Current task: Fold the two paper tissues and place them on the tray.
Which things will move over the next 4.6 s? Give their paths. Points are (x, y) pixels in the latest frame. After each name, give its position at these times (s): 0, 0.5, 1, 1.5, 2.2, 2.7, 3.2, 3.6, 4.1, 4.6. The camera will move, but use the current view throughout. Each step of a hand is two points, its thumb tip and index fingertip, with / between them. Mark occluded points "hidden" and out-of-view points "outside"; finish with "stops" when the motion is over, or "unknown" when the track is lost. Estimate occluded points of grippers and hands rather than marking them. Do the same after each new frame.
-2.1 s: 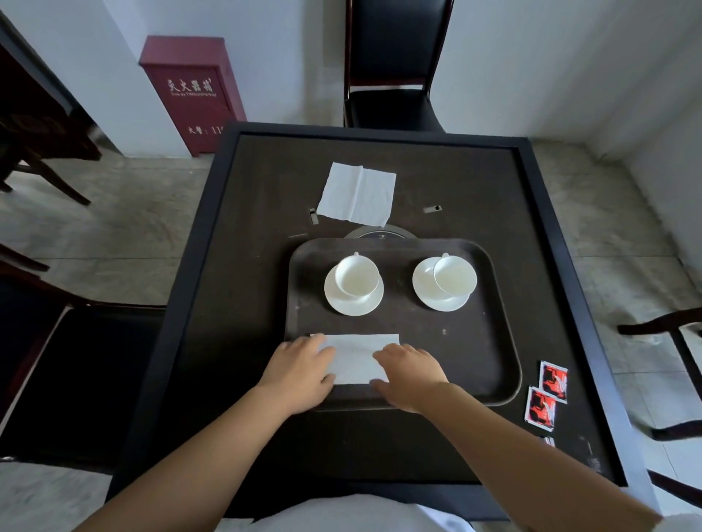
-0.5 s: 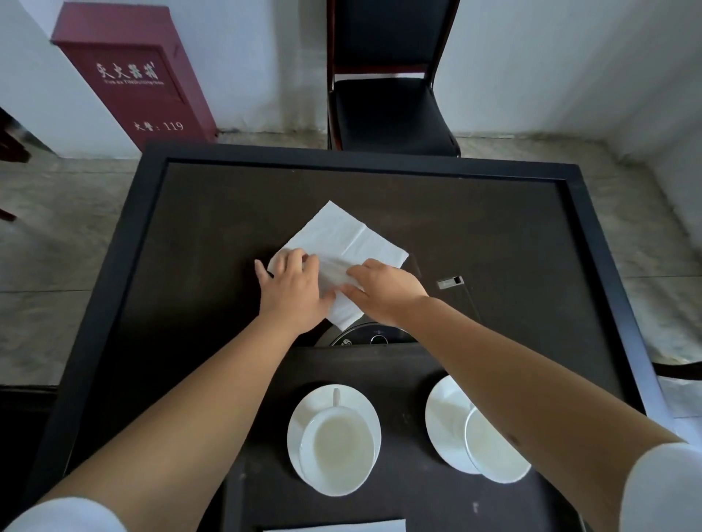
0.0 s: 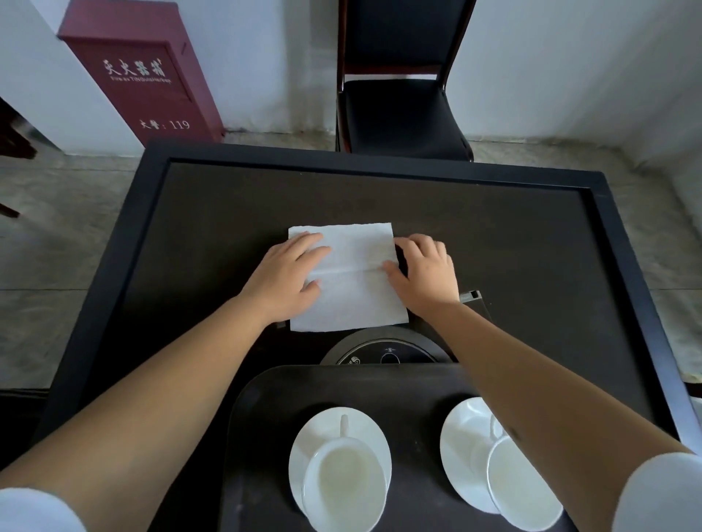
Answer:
white paper tissue: (347, 276) (345, 277) (346, 277) (355, 295) (352, 305) (349, 291) (353, 282) (373, 295) outside outside
left hand: (313, 281)/(322, 249) (307, 260)/(301, 231) (298, 254)/(283, 216) (288, 241)/(302, 258) (312, 272)/(311, 277) (308, 259)/(309, 264) (313, 270)/(313, 269) (311, 280)/(315, 275) outside outside
right hand: (389, 262)/(399, 242) (376, 246)/(386, 231) (383, 260)/(387, 226) (399, 264)/(370, 263) (384, 292)/(382, 279) (383, 282)/(383, 269) (387, 270)/(385, 267) (429, 286)/(426, 277) outside outside

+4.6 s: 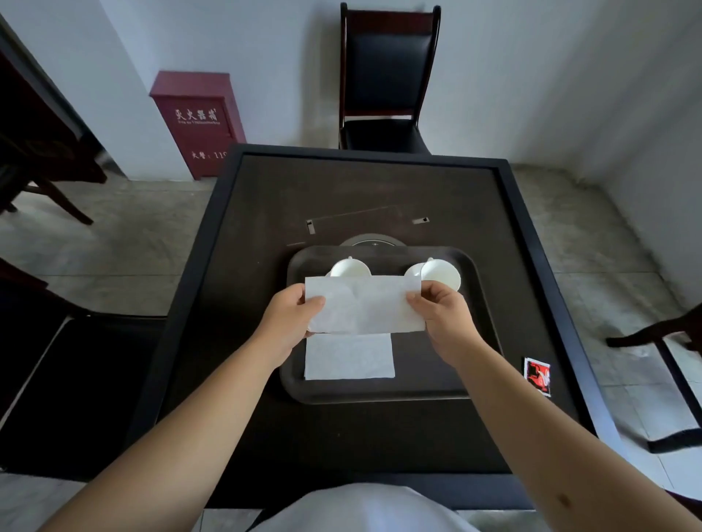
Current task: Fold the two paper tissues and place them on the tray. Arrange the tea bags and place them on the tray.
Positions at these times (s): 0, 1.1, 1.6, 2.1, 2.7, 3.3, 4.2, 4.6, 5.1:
white paper tissue: (364, 304) (350, 355) stops
left hand: (320, 296)/(326, 293) (306, 346)/(309, 348) (305, 352)/(300, 338) (339, 389)/(332, 367) (334, 415)/(324, 364) (332, 430)/(313, 365) (468, 440)/(461, 386) (516, 446)/(497, 402) (529, 447)/(499, 417)
right hand: (408, 295)/(404, 294) (391, 347)/(388, 347) (396, 348)/(395, 337) (370, 394)/(370, 372) (374, 439)/(375, 372) (357, 442)/(381, 372) (495, 460)/(508, 420) (551, 460)/(548, 437) (548, 458)/(541, 439)

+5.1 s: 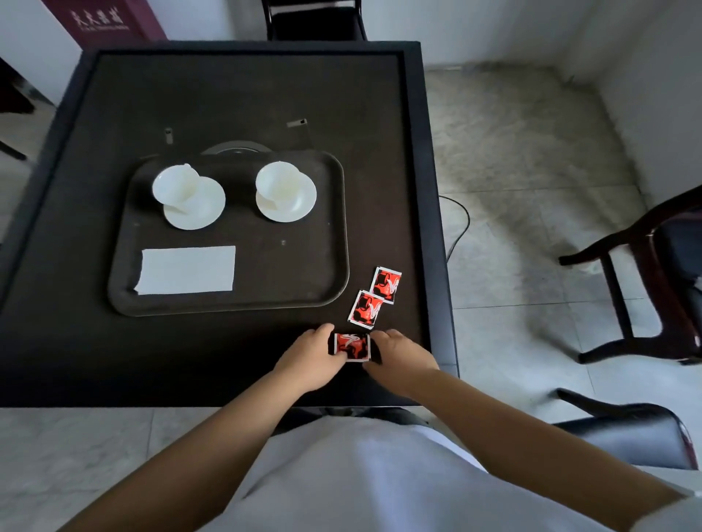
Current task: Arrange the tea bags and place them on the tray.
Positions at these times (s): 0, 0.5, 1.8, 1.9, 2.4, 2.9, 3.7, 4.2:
stack of red tea bags: (351, 347) (349, 346) (327, 296) (323, 297) (316, 300) (326, 302) (340, 307) (337, 298)
red tea bag: (365, 309) (365, 309) (365, 309) (365, 309) (361, 314) (346, 282) (340, 304) (337, 297)
left hand: (344, 351)/(332, 325) (347, 343)/(340, 325) (320, 296)/(325, 295) (318, 297)/(321, 296) (310, 298)/(311, 295) (319, 302)/(331, 292) (331, 297)/(342, 293) (334, 293)/(338, 290)
right hand: (363, 361)/(370, 344) (358, 344)/(363, 341) (373, 287)/(376, 285) (371, 294)/(375, 288) (369, 313)/(371, 305) (348, 278)/(345, 267) (346, 294)/(346, 293) (383, 250)/(381, 246)

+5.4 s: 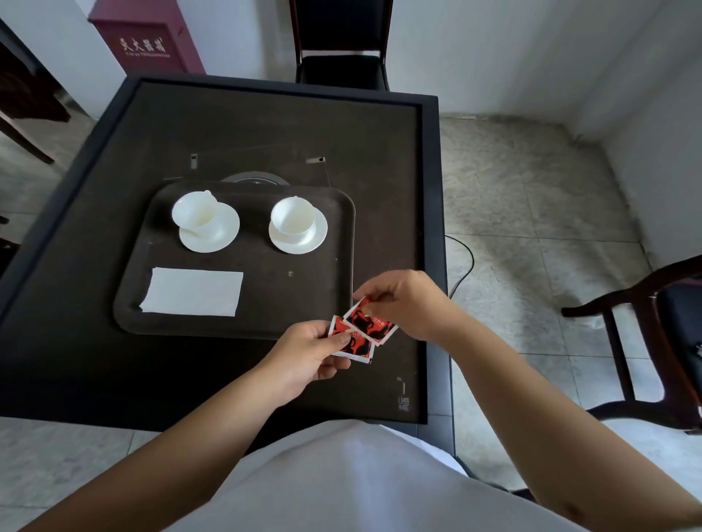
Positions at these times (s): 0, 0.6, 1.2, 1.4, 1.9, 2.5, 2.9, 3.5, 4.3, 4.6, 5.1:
stack of red tea bags: (350, 342) (350, 337) (349, 341) (342, 347) (305, 346) (275, 315) (286, 300) (294, 297) (299, 298) (297, 297) (292, 295)
red tea bag: (371, 320) (349, 336) (347, 344) hidden hidden hidden hidden hidden hidden hidden hidden
left hand: (349, 333)/(354, 334) (346, 334)/(354, 330) (345, 340)/(350, 331) (335, 341)/(339, 332) (297, 343)/(303, 334) (262, 311)/(272, 293) (272, 296)/(278, 281) (279, 291)/(287, 278) (283, 308)/(289, 275) (282, 303)/(282, 287) (283, 309)/(281, 269)
right hand: (368, 309)/(355, 299) (356, 310)/(354, 289) (364, 336)/(362, 330) (355, 340)/(353, 335) (314, 343)/(316, 337) (284, 313)/(281, 299) (292, 296)/(301, 286) (305, 294)/(308, 282) (305, 314)/(306, 280) (305, 309)/(306, 290) (293, 314)/(304, 276)

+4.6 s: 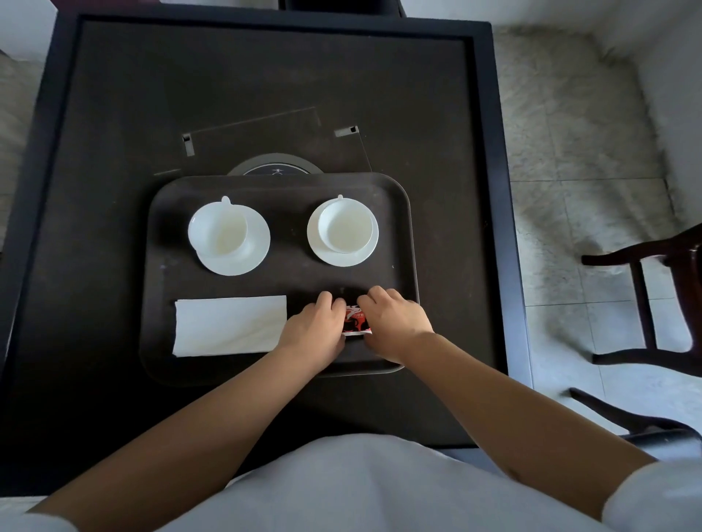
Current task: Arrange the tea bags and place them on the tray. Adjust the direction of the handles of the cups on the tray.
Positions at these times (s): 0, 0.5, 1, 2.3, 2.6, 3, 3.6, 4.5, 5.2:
left hand: (340, 332)/(336, 311) (345, 341)/(334, 291) (335, 386)/(300, 308) (243, 439)/(208, 358) (180, 390)/(157, 318) (176, 330)/(157, 265) (209, 248)/(192, 232) (196, 242)/(190, 212) (195, 244)/(190, 215)
right hand: (368, 335)/(365, 312) (357, 346)/(361, 296) (342, 386)/(370, 299) (257, 435)/(279, 342) (182, 402)/(229, 314) (186, 338)/(221, 270) (226, 199)/(211, 193) (233, 226)/(239, 213) (252, 232)/(247, 229)

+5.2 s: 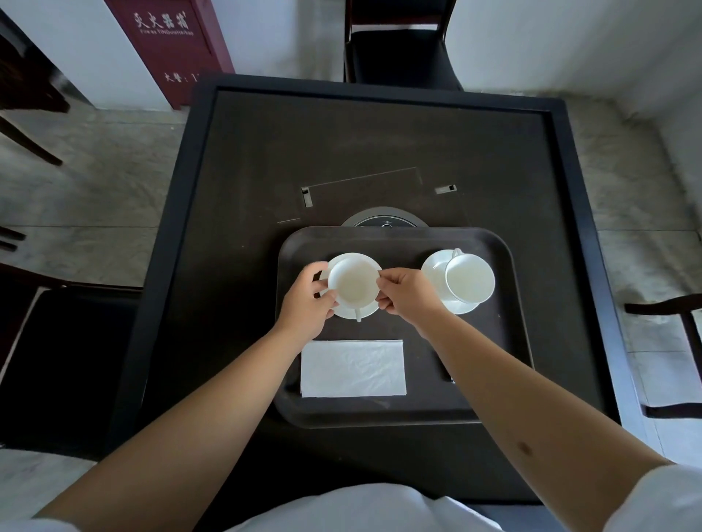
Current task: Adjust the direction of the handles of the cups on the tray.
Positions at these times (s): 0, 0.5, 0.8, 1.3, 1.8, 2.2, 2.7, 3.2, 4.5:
left hand: (334, 290)/(331, 263) (331, 285)/(330, 262) (332, 285)/(331, 262) (333, 297)/(314, 262) (354, 427)/(317, 340) (367, 451)/(337, 359) (453, 445)/(417, 361) (518, 392)/(474, 325) (455, 293)/(441, 274)
right hand: (382, 280)/(373, 277) (381, 281)/(375, 274) (384, 283)/(374, 276) (366, 308)/(384, 281) (355, 421)/(387, 337) (381, 466)/(425, 371) (457, 462)/(487, 366) (525, 401)/(536, 323) (486, 257)/(483, 260)

